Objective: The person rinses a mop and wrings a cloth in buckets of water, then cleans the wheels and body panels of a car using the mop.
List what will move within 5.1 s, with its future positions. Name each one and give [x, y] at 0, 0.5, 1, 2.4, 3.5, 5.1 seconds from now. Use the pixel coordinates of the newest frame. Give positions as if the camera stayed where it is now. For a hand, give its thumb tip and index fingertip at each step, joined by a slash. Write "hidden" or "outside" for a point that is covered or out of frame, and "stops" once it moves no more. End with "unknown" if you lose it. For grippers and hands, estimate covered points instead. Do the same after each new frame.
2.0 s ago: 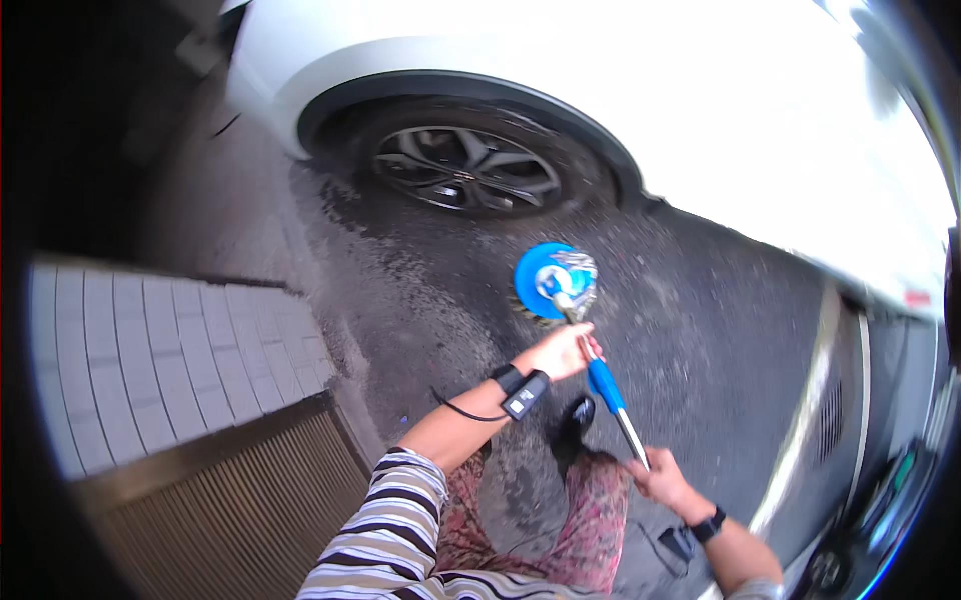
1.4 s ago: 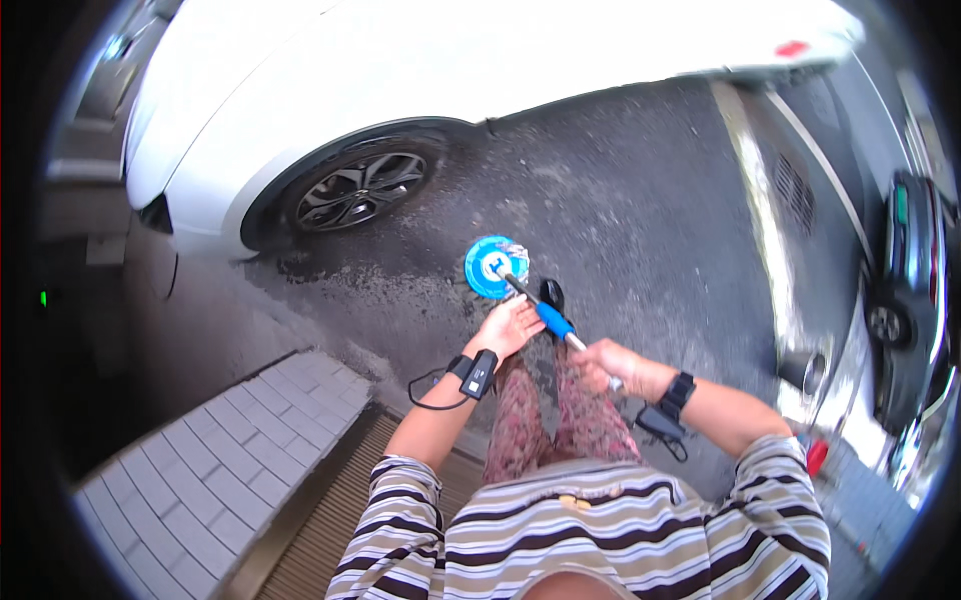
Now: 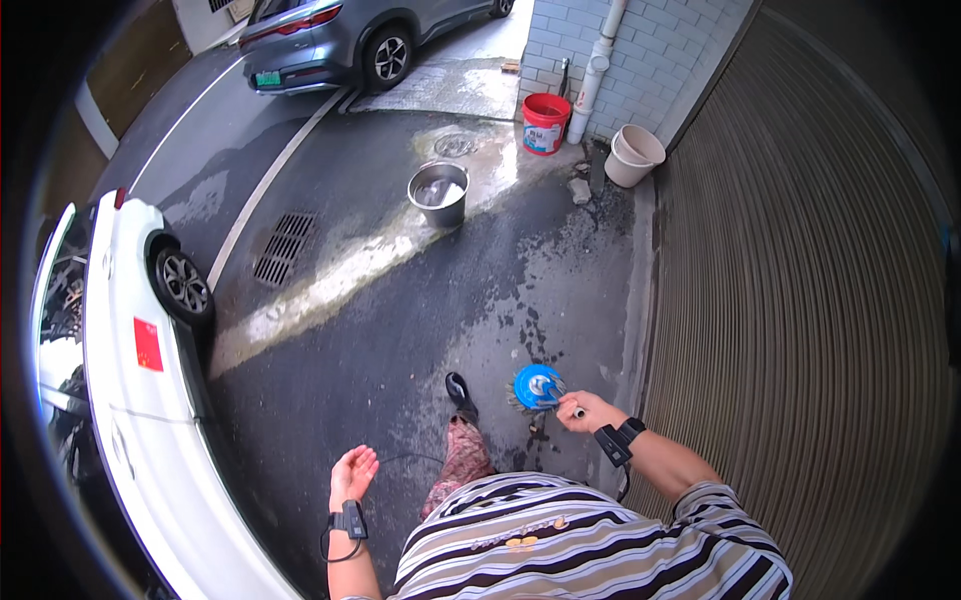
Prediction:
mop with round blue head: [547, 396] [589, 275] [588, 146] [549, 106] [546, 117] [537, 91]
left hand: [353, 451]/[362, 449] [444, 221]/[454, 225] [513, 125]/[521, 131] [538, 100]/[543, 106] [542, 110]/[543, 109] [548, 72]/[558, 78]
right hand: [559, 401]/[573, 403] [612, 282]/[622, 286] [613, 156]/[623, 157] [564, 104]/[567, 104] [561, 116]/[561, 119] [547, 96]/[548, 94]

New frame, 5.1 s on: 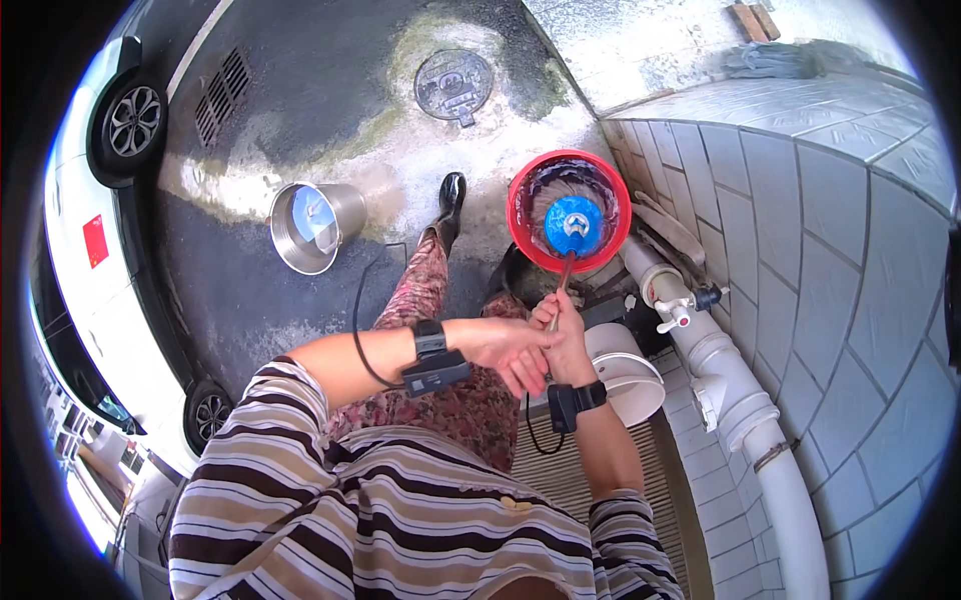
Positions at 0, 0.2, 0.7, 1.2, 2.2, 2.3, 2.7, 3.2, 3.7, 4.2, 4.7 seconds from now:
mop with round blue head: [572, 244] [561, 237] [563, 230] [546, 246] [559, 234] [560, 237] [565, 231] [568, 221] [547, 205] stops
white-grey cloth: hidden hidden [317, 234] [317, 234] [317, 234] [317, 234] [317, 234] [317, 234] [307, 232] [239, 277] [263, 255]
left hand: [558, 334]/[542, 372] [555, 329]/[544, 362] [540, 263]/[540, 277] [549, 333]/[545, 352] [381, 246]/[384, 245] [359, 241]/[361, 241] [321, 230]/[316, 226] [337, 237]/[322, 209] [329, 242]/[332, 243] [276, 283]/[285, 272] [269, 231]/[280, 220]
right hand: [557, 288]/[553, 301] [549, 275]/[543, 288] [539, 247]/[534, 256] [545, 259]/[551, 276] [572, 306]/[563, 315] [569, 307]/[561, 317] [561, 310]/[559, 317] [557, 303]/[555, 307] [530, 267]/[543, 237] [314, 216]/[340, 233] [299, 230]/[288, 238]

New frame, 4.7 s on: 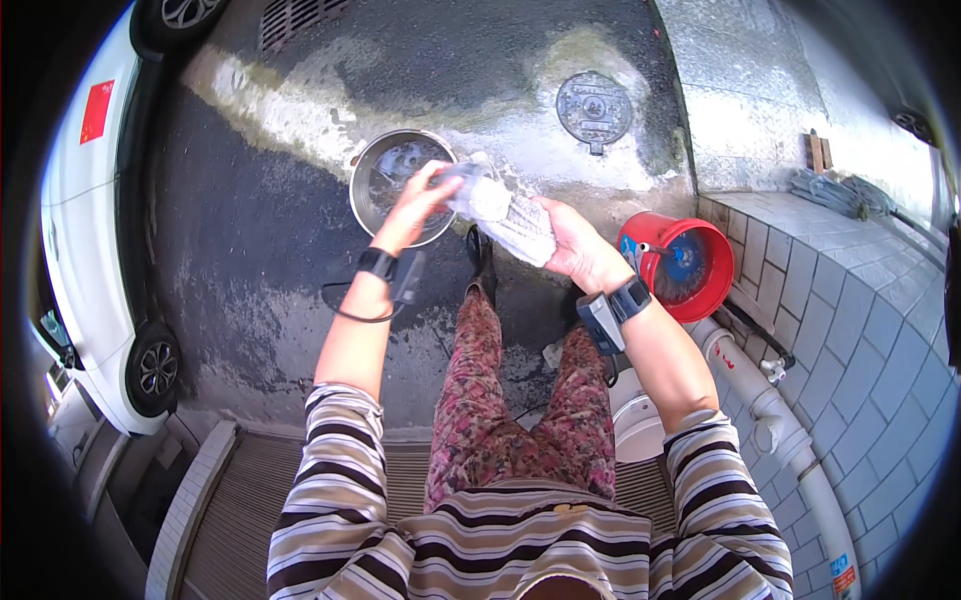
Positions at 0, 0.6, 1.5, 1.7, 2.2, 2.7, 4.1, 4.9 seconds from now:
mop with round blue head: [668, 255] [668, 255] [668, 255] [668, 255] [668, 255] [668, 255] [668, 249] [677, 300]
white-grey cloth: [500, 211] [599, 199] [671, 230] [693, 247] [689, 229] [691, 208] [774, 351] [768, 356]
left hand: [455, 178]/[456, 169] [599, 186]/[594, 171] [645, 146]/[668, 172] [655, 186]/[695, 172] [708, 206]/[700, 203] [709, 191]/[705, 192] [634, 227]/[630, 210] [700, 381]/[684, 389]
right hand: [526, 199]/[502, 202] [630, 189]/[585, 188] [673, 237]/[655, 232] [706, 236]/[680, 229] [668, 251]/[665, 241] [679, 239]/[684, 237] [778, 384]/[794, 379] [679, 335]/[682, 345]

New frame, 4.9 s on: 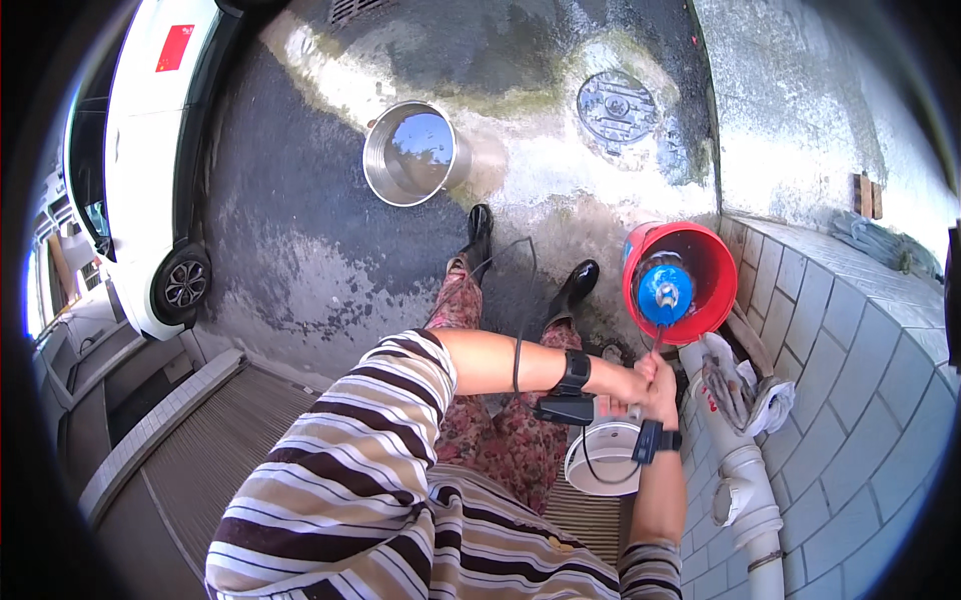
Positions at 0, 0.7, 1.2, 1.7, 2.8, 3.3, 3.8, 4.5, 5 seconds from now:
mop with round blue head: [664, 312] [676, 310] [616, 190] [601, 166] [611, 156] [618, 141] [667, 135] [616, 37] outside
stainless steel bucket: [413, 153] [413, 153] [413, 153] [414, 156] [409, 155] [408, 165] [372, 185] [340, 168] [321, 88]
left hand: [653, 401]/[637, 407] [465, 188]/[464, 196] [459, 169]/[452, 179] [482, 161]/[465, 164] [397, 161]/[397, 173] [402, 179]/[399, 186] [356, 196]/[359, 205] [312, 196]/[319, 205] [300, 100]/[306, 109]
right hand: [652, 348]/[652, 359] [661, 404]/[655, 414] [616, 269]/[615, 281] [608, 218]/[610, 224] [649, 203]/[648, 216] [662, 172]/[668, 187] [705, 181]/[712, 191] [661, 62]/[668, 60] outside

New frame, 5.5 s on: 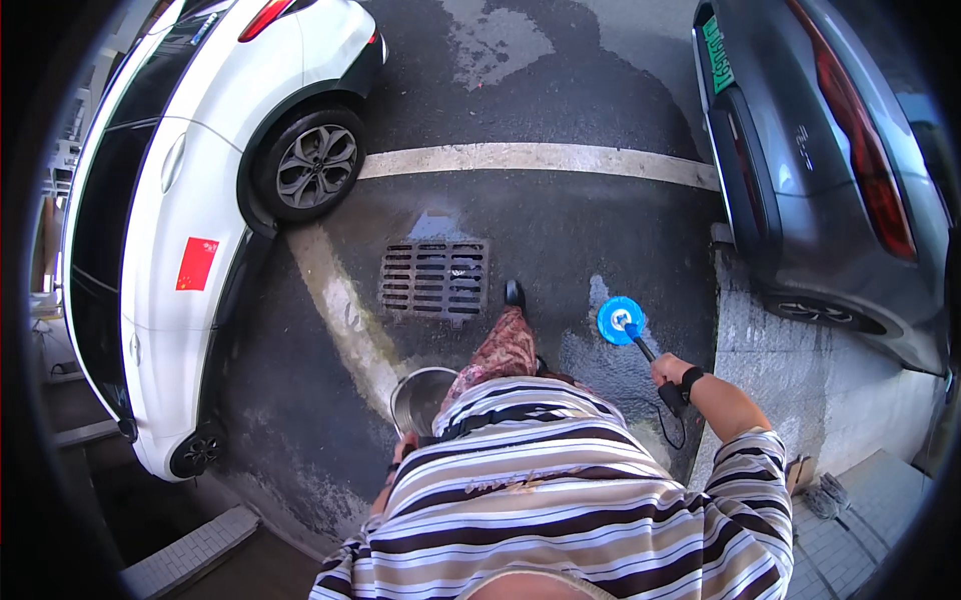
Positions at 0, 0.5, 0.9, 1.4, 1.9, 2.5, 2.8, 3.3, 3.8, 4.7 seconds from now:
mop with round blue head: [632, 331] [625, 170] [616, 89] [579, 15] outside outside outside outside outside outside
stainless steel bucket: [426, 402] [443, 233] [461, 104] [488, 9] outside outside outside outside outside outside
left hand: [415, 431]/[417, 439] [433, 240]/[426, 243] [453, 95]/[444, 103] outside/[483, 4] outside outside outside outside outside outside
right hand: [651, 370]/[654, 374] [653, 205]/[653, 210] [633, 109]/[637, 110] [594, 27]/[595, 22] outside outside outside outside outside outside

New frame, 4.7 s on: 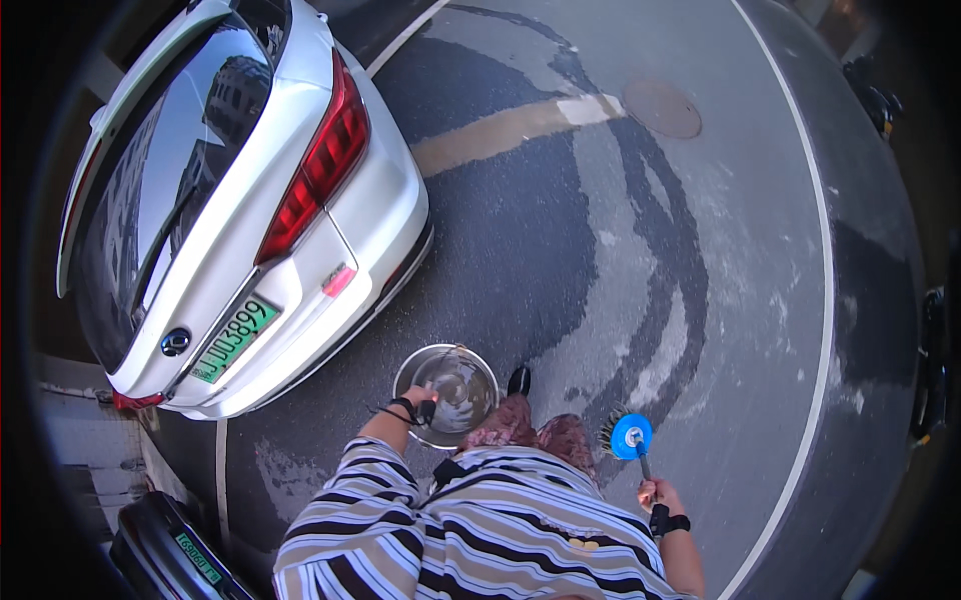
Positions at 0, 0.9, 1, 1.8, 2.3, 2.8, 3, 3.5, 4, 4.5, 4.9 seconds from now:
mop with round blue head: [638, 447] [688, 201] [687, 197] [639, 85] [621, 55] [608, 45] [595, 36] [553, 19] [516, 16] [525, 54] [520, 66]
stainless steel bucket: [446, 396] [513, 260] [514, 258] [531, 172] [529, 136] [518, 99] stops
left hand: [437, 401]/[433, 405] [511, 232]/[511, 239] [514, 227]/[513, 234] [529, 136]/[530, 137] [534, 98]/[534, 108] [523, 68]/[523, 76] [520, 65]/[521, 72] [532, 57]/[524, 66] [547, 28]/[555, 35] [537, 29]/[555, 27] [540, 61]/[548, 63]
right hand: [647, 478]/[650, 483] [711, 217]/[714, 214] [710, 210]/[713, 206] [662, 90]/[665, 85] [645, 52]/[646, 49] [630, 38]/[631, 35] [621, 28]/[622, 26] [581, 7]/[584, 6] [549, 4]/[555, 4] [542, 54]/[547, 50] [533, 70]/[537, 69]

